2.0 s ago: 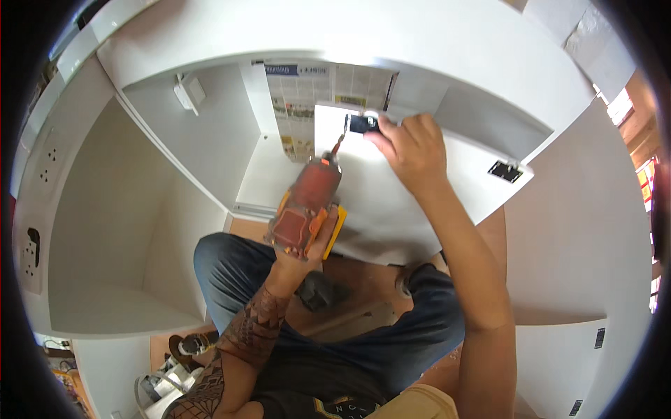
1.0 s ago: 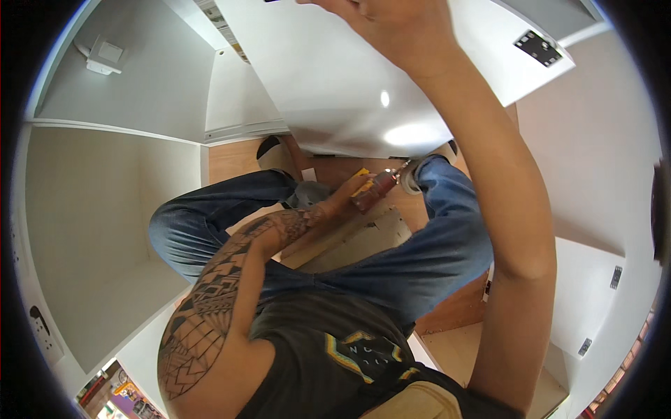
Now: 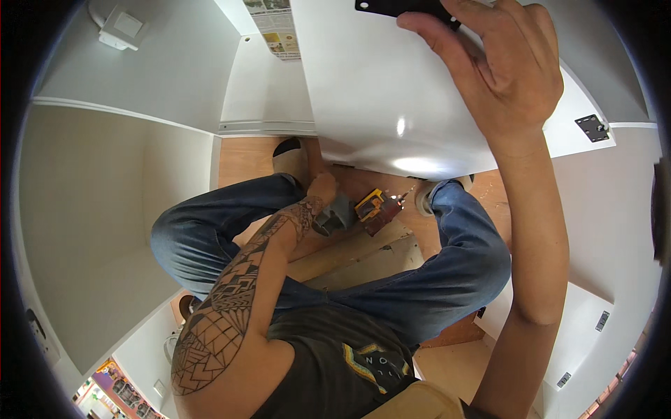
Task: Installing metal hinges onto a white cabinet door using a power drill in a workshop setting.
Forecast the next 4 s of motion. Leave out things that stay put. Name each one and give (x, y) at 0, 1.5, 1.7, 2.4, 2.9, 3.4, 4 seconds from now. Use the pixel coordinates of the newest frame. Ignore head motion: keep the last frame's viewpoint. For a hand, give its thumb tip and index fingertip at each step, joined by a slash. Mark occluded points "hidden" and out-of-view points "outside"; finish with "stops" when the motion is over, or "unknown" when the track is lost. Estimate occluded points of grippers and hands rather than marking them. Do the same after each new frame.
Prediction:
left hand: (333, 188)/(328, 182) outside outside outside outside outside outside
right hand: (412, 19)/outside (416, 27)/(446, 7) (418, 23)/(450, 3) (425, 22)/(453, 21) (418, 29)/(446, 11) (414, 28)/(440, 5) (428, 25)/(457, 19)

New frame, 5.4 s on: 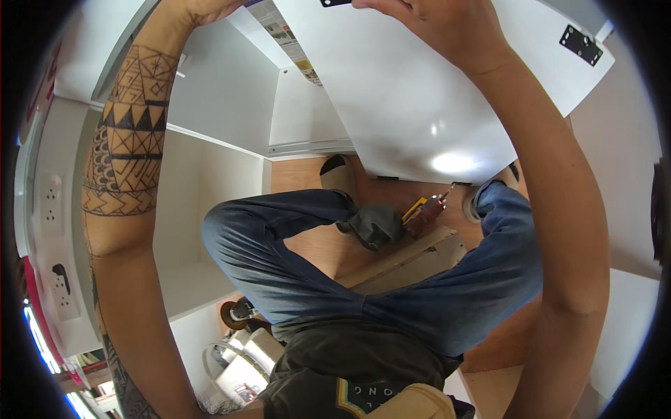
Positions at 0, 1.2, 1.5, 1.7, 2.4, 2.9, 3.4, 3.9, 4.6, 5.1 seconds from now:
black metal hinge plate: (337, 2) outside outside outside outside outside outside outside outside outside
small white spacer piece: hidden hidden outside outside outside outside outside outside (345, 114) (351, 203)
left hand: outside outside outside outside outside outside outside outside (376, 212)/(370, 210) (353, 104)/(343, 103)
right hand: outside outside (363, 1)/outside outside (364, 4)/outside outside (362, 6)/outside (366, 7)/outside outside outside

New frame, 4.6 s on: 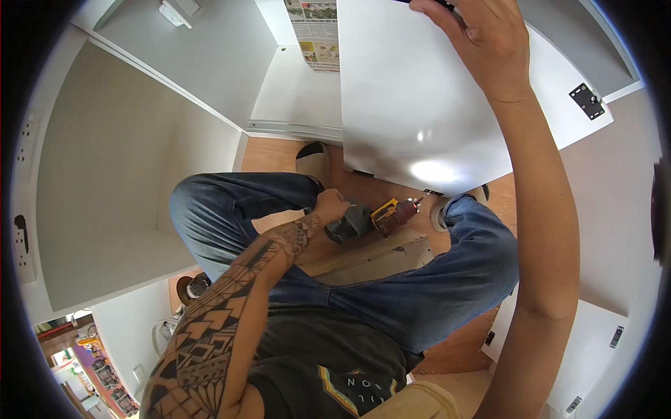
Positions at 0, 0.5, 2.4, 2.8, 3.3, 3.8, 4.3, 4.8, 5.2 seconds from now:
small white spacer piece: (372, 133) (351, 192) stops
left hand: (349, 205)/(342, 202) (376, 99)/(368, 95) outside stops
right hand: (421, 1)/outside (428, 5)/outside (445, 11)/outside (460, 22)/outside (459, 24)/(469, 4) (458, 21)/outside stops

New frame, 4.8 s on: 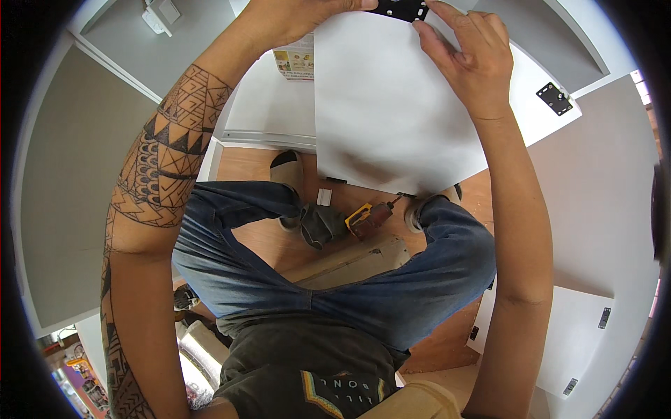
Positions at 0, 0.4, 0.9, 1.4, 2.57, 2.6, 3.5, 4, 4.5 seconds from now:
left hand: outside (373, 1)/outside (377, 1)/outside outside (371, 1)/outside (371, 1)/outside (322, 6)/outside (331, 211)/(332, 206) (349, 90)/(352, 86)
right hand: (426, 26)/(436, 3) (429, 27)/(436, 4) (429, 27)/(437, 2) (425, 30)/(430, 5) (416, 23)/outside (414, 16)/outside (396, 9)/(431, 4) (390, 9)/(425, 8) (397, 12)/(432, 12)

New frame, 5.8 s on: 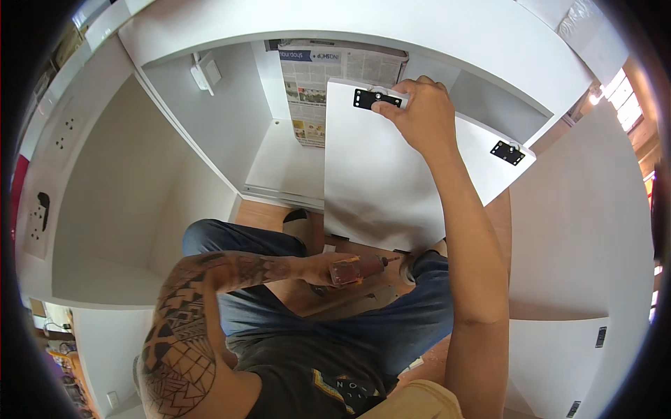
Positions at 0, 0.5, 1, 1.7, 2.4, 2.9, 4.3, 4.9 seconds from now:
red and yellow cordless drill: (354, 270) (301, 185) (299, 153) (309, 151) (309, 150) (310, 150) (312, 146) (313, 142)
left hand: (351, 286)/(364, 271) (325, 196)/(311, 179) (327, 161)/(316, 145) (334, 159)/(321, 144) (334, 159)/(320, 144) (334, 157)/(324, 141) (339, 155)/(324, 135) (341, 152)/(326, 137)

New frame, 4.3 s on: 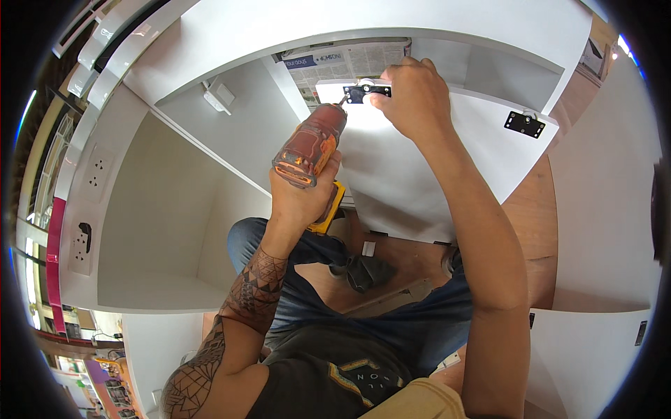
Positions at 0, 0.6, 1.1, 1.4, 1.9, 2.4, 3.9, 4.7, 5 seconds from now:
red and yellow cordless drill: (310, 152) (311, 148) (314, 150) (310, 159) (337, 246) (342, 241) (342, 222) (339, 167) (343, 163)
small metal screw: hidden hidden hidden hidden hidden (392, 189) (392, 164) (382, 103) (383, 100)
left hand: (337, 156)/(321, 139) (339, 153)/(324, 140) (341, 154)/(328, 142) (336, 160)/(330, 157) (355, 256)/(352, 241) (363, 255)/(357, 238) (368, 236)/(360, 224) (368, 177)/(350, 157) (372, 171)/(357, 153)
right hand: (376, 97)/(388, 81) (377, 96)/(389, 81) (376, 98)/(389, 83) (383, 97)/(392, 74) (410, 190)/(405, 183) (393, 184)/(389, 193) (400, 163)/(386, 169) (391, 110)/(405, 82) (389, 107)/(408, 83)

